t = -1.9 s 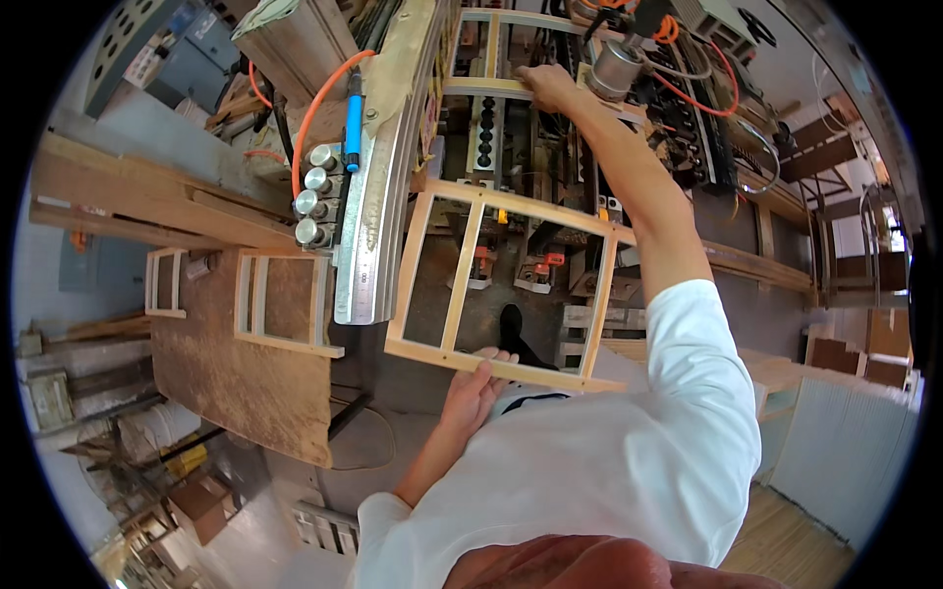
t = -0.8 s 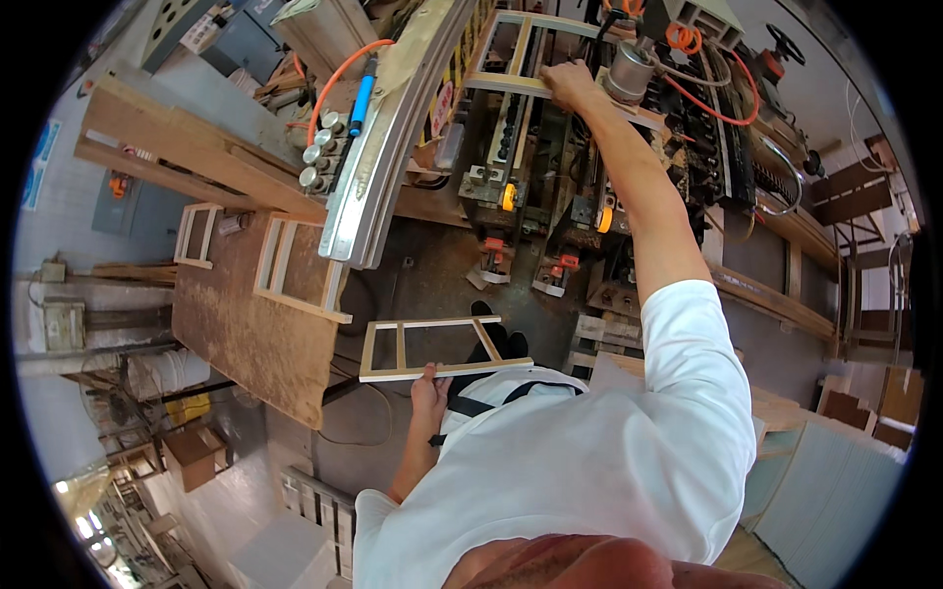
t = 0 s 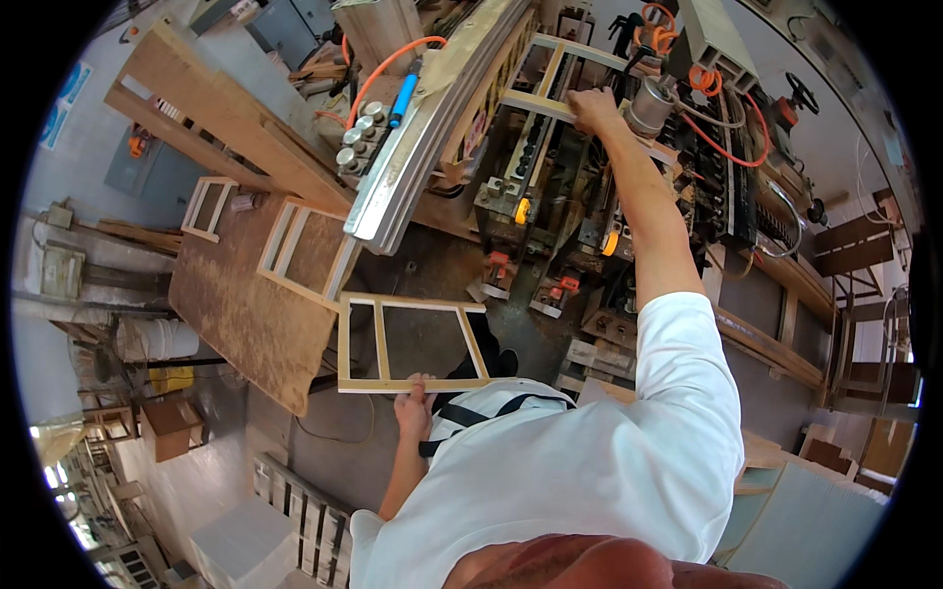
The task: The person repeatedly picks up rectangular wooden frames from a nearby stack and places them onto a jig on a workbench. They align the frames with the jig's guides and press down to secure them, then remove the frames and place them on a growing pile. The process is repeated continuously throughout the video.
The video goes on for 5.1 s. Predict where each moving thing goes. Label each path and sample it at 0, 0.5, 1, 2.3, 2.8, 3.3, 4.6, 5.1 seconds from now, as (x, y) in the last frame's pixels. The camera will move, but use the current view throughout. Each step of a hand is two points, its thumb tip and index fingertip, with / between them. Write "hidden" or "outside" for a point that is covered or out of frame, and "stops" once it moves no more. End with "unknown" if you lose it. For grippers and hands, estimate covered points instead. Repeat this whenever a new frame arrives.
rectangular wooden frame: (413, 345) (332, 330) (306, 254) (310, 248) stops
rectangular wooden frame: (567, 81) (572, 83) (594, 95) stops
left hand: (419, 380)/(421, 375) (316, 367)/(321, 358) (276, 278)/(286, 273) (411, 296)/(405, 279) (519, 382)/(521, 373) (568, 441)/(577, 429) (490, 193)/(510, 191) (487, 198)/(507, 192)
right hand: (581, 117)/(575, 107) (577, 114)/(587, 86) (541, 298)/(548, 287) outside unknown

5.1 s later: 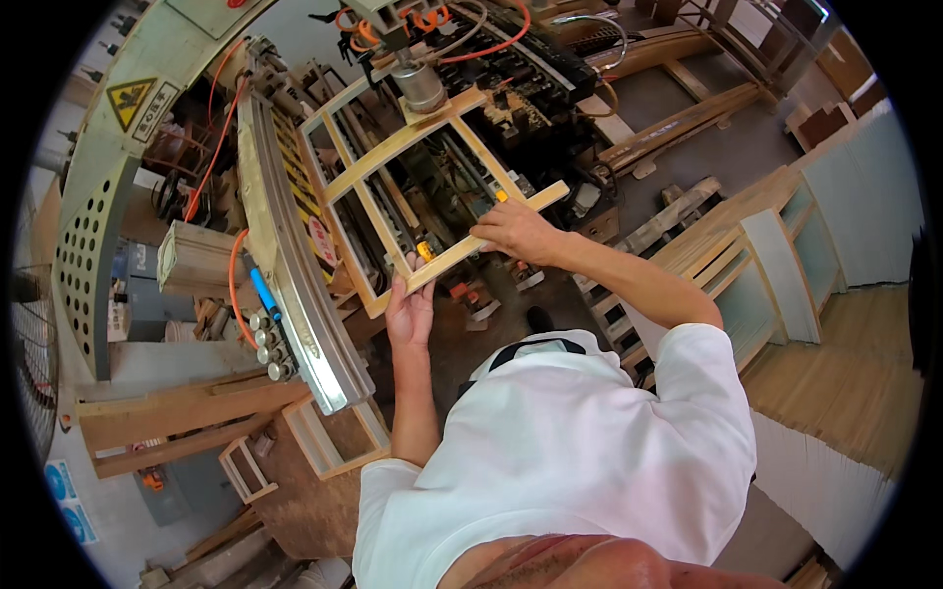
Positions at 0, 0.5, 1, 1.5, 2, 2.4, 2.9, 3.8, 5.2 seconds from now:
rectangular wooden frame: (368, 130) (368, 130) (368, 130) (367, 134) (416, 190) (462, 298) (492, 393) (462, 388) (337, 432)
rectangular wooden frame: (427, 199) (403, 177) (354, 123) (352, 122) (349, 127) (350, 132) (356, 132) (352, 135) (376, 143)
left hand: (395, 277)/(402, 256) (369, 238)/(384, 223) (388, 195)/(405, 185) (367, 171)/(387, 155) (441, 227)/(453, 220) (486, 360)/(498, 348) (492, 409)/(494, 408) (489, 393)/(491, 390) (340, 456)/(354, 459)
right hand: (487, 253)/(477, 233) (456, 197)/(447, 183) (405, 133)/(399, 131) (403, 138)/(399, 134) (407, 137)/(398, 135) (398, 141)/(389, 139) (392, 145)/(376, 142) (390, 143)/(377, 140) (553, 309)/(551, 297)

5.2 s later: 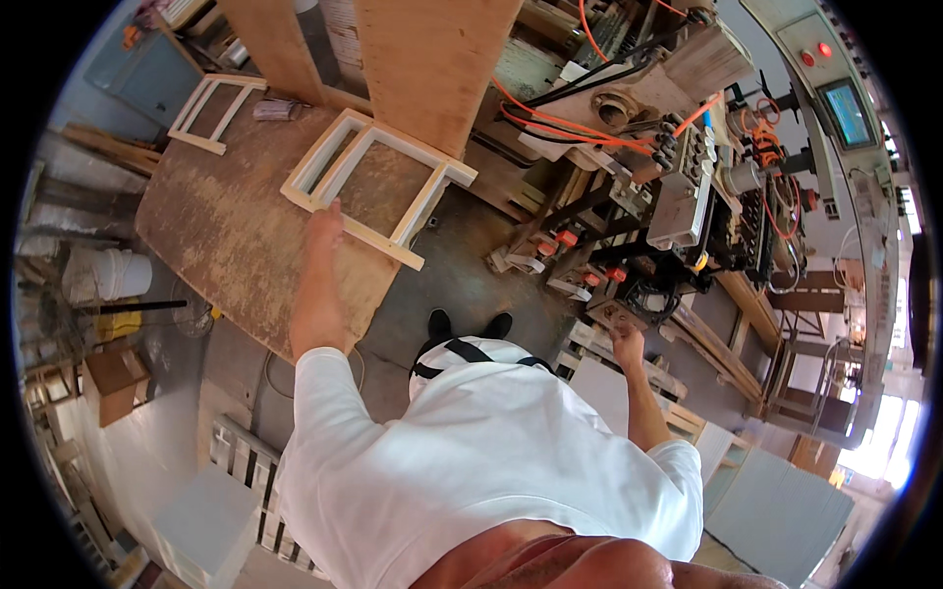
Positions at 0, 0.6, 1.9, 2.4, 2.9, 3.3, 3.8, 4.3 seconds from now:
rectangular wooden frame: (376, 184) (388, 184) (405, 189) stops
rectangular wooden frame: hidden hidden hidden (777, 423) (697, 251) (690, 217) stops
left hand: (336, 201)/(335, 218) (404, 234)/(389, 236) (626, 422)/(627, 411) (751, 403)/(750, 408) (648, 232)/(655, 234) (636, 203)/(641, 202) stops
right hand: (615, 331)/(619, 324) (590, 378)/(595, 370) outside (758, 456)/(775, 444) (677, 306)/(692, 294) (670, 272)/(682, 261) stops

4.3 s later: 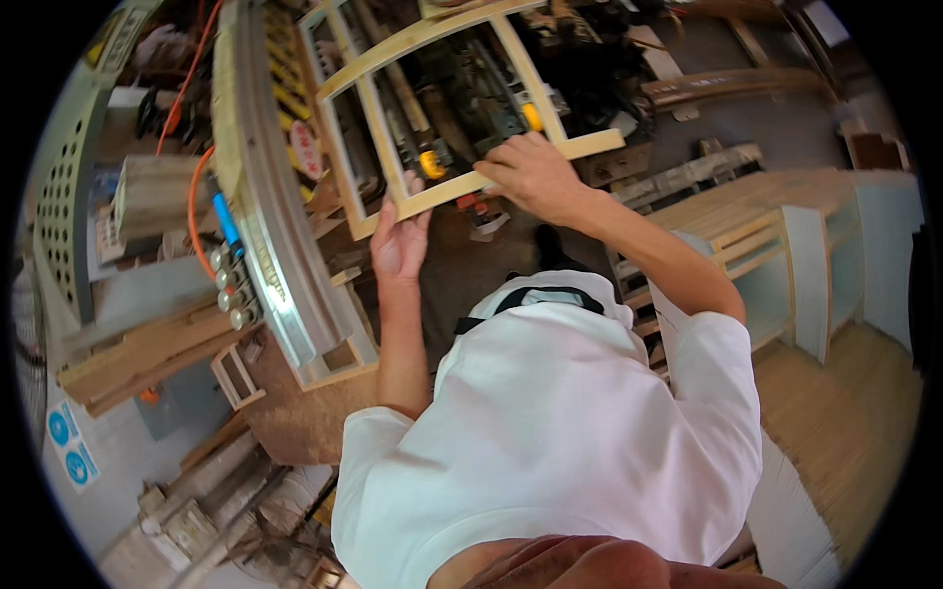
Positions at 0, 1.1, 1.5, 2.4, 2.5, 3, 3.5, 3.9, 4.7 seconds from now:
rectangular wooden frame: (380, 22) (380, 22) (366, 31) (465, 213) (463, 236) (477, 315) (461, 302) (449, 306) (354, 400)
rectangular wooden frame: (442, 110) (371, 26) (373, 20) (372, 19) (373, 18) (368, 22) (366, 29) (368, 22) (379, 21)
left hand: (388, 203)/(400, 176) (383, 79)/(410, 69) (365, 62)/(396, 45) (489, 282)/(506, 265) (487, 309)/(504, 291) (473, 326)/(478, 324) (473, 312)/(476, 307) (480, 316)/(480, 309) (364, 434)/(358, 428)
right hand: (496, 190)/(484, 168) (418, 28)/(415, 26) (417, 37)/(409, 32) (416, 34)/(404, 29) (412, 36)/(399, 32) (399, 44)/(383, 38) (403, 45)/(389, 44) (402, 42)/(391, 40) (370, 61)/(365, 38)

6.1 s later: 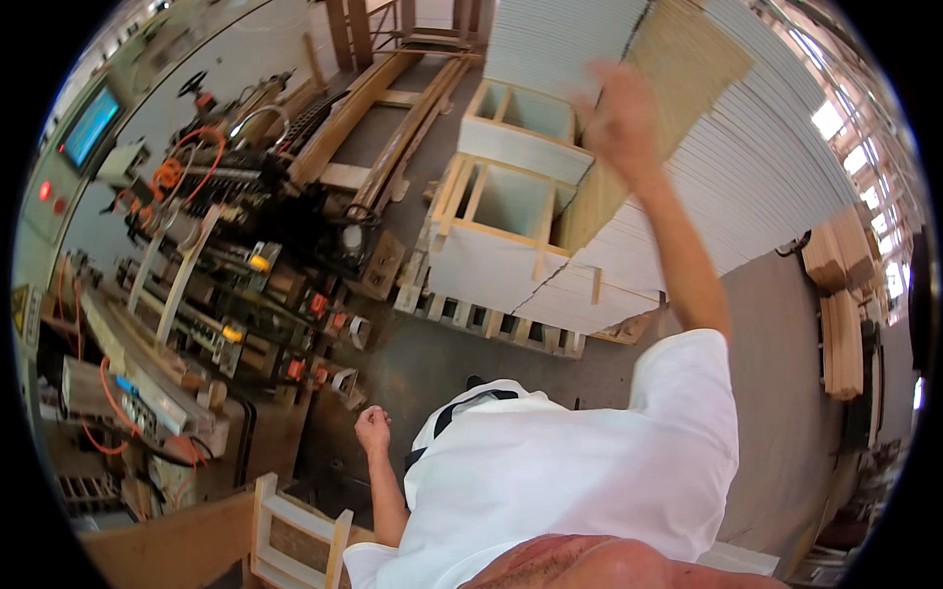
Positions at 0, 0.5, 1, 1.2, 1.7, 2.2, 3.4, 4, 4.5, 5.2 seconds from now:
rectangular wooden frame: (167, 277) (167, 277) (167, 277) (167, 277) (167, 277) (167, 277) (167, 277) (159, 287) (180, 290) (206, 308)
rectangular wooden frame: hidden hidden outside (325, 150) (243, 293) (206, 300) (151, 280) stops
left hand: (376, 409)/(379, 409) (428, 337)/(431, 340) (483, 256)/(466, 227) (303, 248)/(329, 200) (250, 357)/(253, 336) (224, 368)/(222, 357) (174, 335)/(176, 329) (170, 319)/(188, 297) (205, 306)/(211, 291) (248, 322)/(252, 310)

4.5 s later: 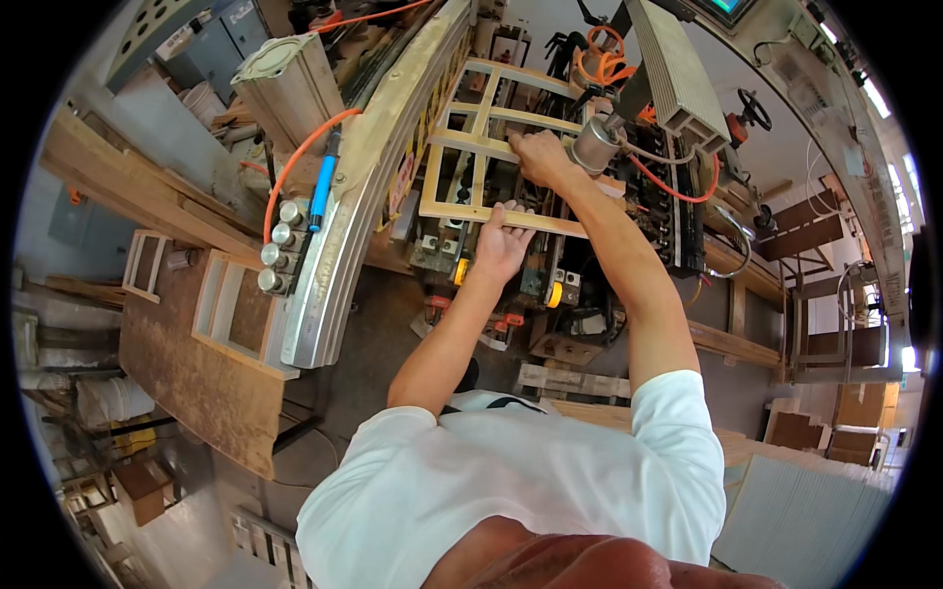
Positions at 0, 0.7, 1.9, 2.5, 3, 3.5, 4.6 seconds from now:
rectangular wooden frame: (508, 169) (490, 239) (379, 410) (369, 396) (265, 411) (233, 321) (251, 335)
rectangular wooden frame: (513, 107) (506, 111) (500, 117) (501, 114) (496, 122) (522, 167) (522, 167)
left hand: (495, 202)/(515, 200) (483, 290)/(498, 289) (377, 418)/(380, 416) (388, 437)/(385, 428) (260, 449)/(260, 436) (210, 343)/(217, 336) (288, 323)/(272, 312)
right hand: (527, 159)/(521, 147) (526, 157)/(520, 148) (514, 157)/(507, 151) (515, 157)/(510, 150) (495, 139)/(500, 114) (482, 339)/(486, 325) (631, 578)/(647, 581)

